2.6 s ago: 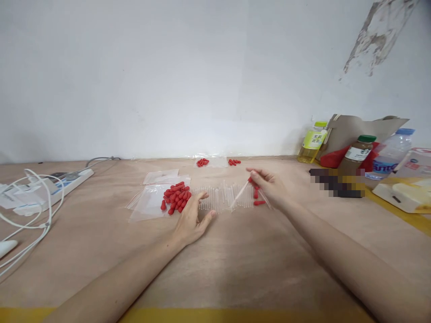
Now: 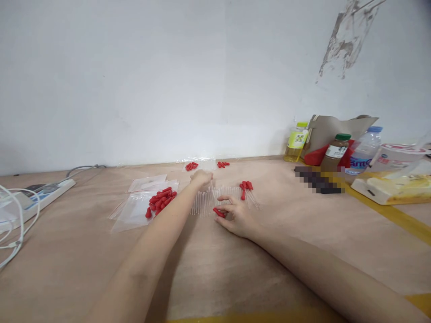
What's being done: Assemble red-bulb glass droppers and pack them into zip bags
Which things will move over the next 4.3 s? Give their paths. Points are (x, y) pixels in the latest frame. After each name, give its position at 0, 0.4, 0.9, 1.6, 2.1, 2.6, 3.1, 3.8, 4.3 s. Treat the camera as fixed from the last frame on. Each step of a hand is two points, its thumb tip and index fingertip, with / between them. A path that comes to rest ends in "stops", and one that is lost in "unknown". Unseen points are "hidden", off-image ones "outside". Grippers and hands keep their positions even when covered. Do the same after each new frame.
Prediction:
red rubber bulb: (220, 213) (221, 207) (217, 214) (216, 217) (217, 222) (218, 205) (249, 176) (244, 182) hidden
clear glass dropper tube: (211, 182) (196, 195) (204, 215) (204, 218) (204, 222) (207, 213) (251, 191) hidden hidden
left hand: (212, 174)/(209, 173) (195, 194)/(198, 202) (201, 218)/(208, 213) (198, 221)/(208, 220) (201, 225)/(210, 223) (205, 219)/(203, 216) (208, 227)/(212, 218) stops
right hand: (219, 218)/(214, 212) (220, 208)/(217, 208) (218, 217)/(212, 215) (217, 219)/(213, 220) (216, 225)/(212, 224) (212, 213)/(210, 206) (245, 179)/(246, 175) (243, 202)/(243, 199) (237, 184)/(239, 185)

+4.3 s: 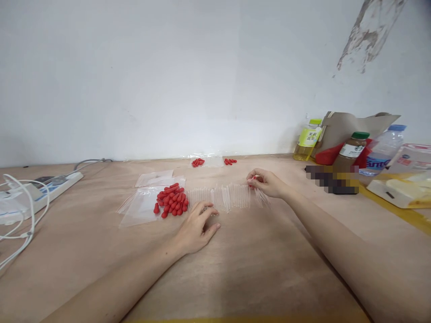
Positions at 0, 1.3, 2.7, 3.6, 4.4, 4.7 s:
red rubber bulb: hidden (240, 211) (227, 216) (225, 221) (266, 175) (265, 178)
clear glass dropper tube: hidden (219, 186) (213, 216) (211, 222) (270, 190) (271, 193)
left hand: (217, 224)/(220, 215) (222, 176)/(218, 184) (206, 221)/(215, 220) (208, 224)/(216, 226) (213, 225)/(218, 221) (213, 225)/(217, 225)
right hand: (247, 182)/(248, 183) (236, 213)/(232, 212) (224, 219)/(222, 219) (221, 225)/(218, 222) (261, 176)/(263, 176) (261, 179)/(262, 181)

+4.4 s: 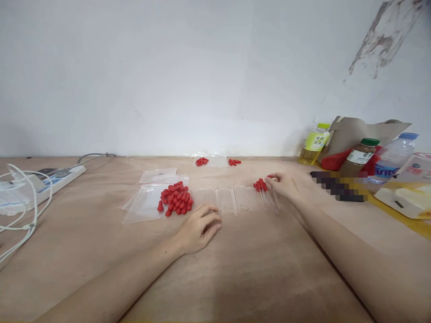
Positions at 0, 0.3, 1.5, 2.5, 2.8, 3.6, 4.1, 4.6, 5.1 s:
red rubber bulb: (272, 177) (271, 180) (267, 187) stops
red rubber bulb: hidden hidden hidden hidden (180, 196) (208, 201) (210, 204) (212, 212) (214, 218)
clear glass dropper tube: hidden hidden hidden (230, 194) (234, 191) (229, 194) (225, 203) (226, 210) (228, 216)
left hand: (218, 225)/(223, 222) (218, 225)/(222, 225) (217, 225)/(220, 226) (192, 196)/(184, 194) (187, 195)/(182, 197) (205, 204)/(206, 200) (212, 209)/(213, 204) (213, 212)/(218, 213) (217, 220)/(218, 220)
right hand: (267, 177)/(268, 178) (266, 181)/(267, 183) (263, 177)/(264, 182) (236, 198)/(237, 202) (240, 197)/(241, 199) (238, 199)/(234, 199) (232, 206)/(226, 205) (232, 209)/(226, 211) (232, 214)/(230, 220)

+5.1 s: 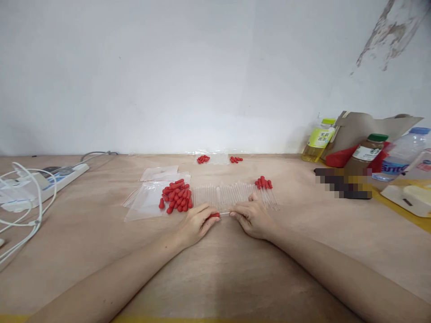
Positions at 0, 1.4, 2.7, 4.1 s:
red rubber bulb: (215, 215) (250, 183) stops
clear glass dropper tube: (229, 214) (255, 197) (256, 198) hidden
left hand: (218, 218)/(219, 217) (209, 211)/(210, 196) (199, 200)/(198, 191) (178, 185)/(177, 187)
right hand: (233, 212)/(232, 218) (254, 188)/(262, 198) (254, 191)/(261, 199) (234, 203)/(230, 201)

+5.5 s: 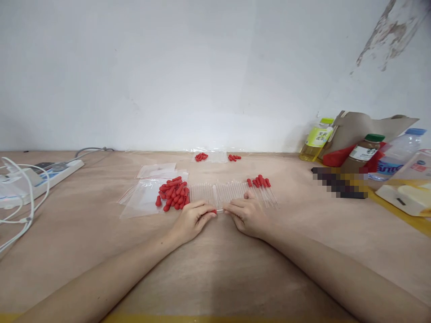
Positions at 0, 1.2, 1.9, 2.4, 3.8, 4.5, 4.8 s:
red rubber bulb: (213, 212) (255, 177) (252, 181) stops
clear glass dropper tube: (226, 211) (262, 190) hidden hidden hidden hidden hidden
left hand: (215, 213)/(218, 214) (209, 207)/(210, 203) (209, 208)/(209, 206) (208, 207)/(209, 206) (179, 186)/(176, 190) (180, 185)/(176, 186) (178, 184)/(176, 185)
right hand: (230, 209)/(225, 212) (258, 183)/(264, 191) (261, 190)/(261, 195) (260, 192)/(262, 196) (237, 192)/(230, 191) (233, 198)/(229, 198) (232, 198)/(227, 196)

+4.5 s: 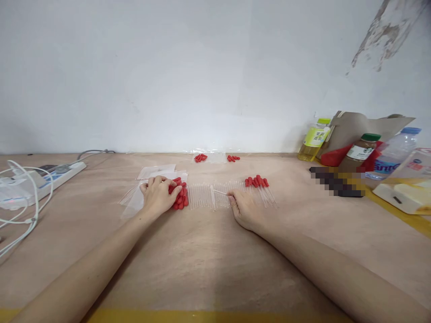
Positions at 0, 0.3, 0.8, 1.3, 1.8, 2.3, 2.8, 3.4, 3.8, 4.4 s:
red rubber bulb: hidden (173, 186) (209, 198) (209, 201) (207, 202) (210, 210) (212, 214) (251, 173) (254, 180) hidden
clear glass dropper tube: (224, 193) (224, 193) (225, 196) (225, 201) (223, 202) (224, 206) (226, 214) (257, 187) (259, 194) hidden
left hand: (179, 186)/(176, 187) (177, 184)/(176, 185) (205, 201)/(207, 198) (210, 203)/(214, 200) (208, 204)/(213, 202) (212, 211)/(215, 211) (214, 217)/(216, 217) (206, 207)/(209, 191) (206, 208)/(210, 195) (206, 207)/(208, 196)
right hand: (231, 198)/(227, 198) (230, 197)/(225, 196) (231, 197)/(226, 198) (228, 202)/(223, 202) (227, 204)/(221, 204) (231, 206)/(224, 206) (224, 214)/(220, 216) (253, 183)/(254, 187) (252, 188)/(255, 186) (249, 190)/(251, 193)

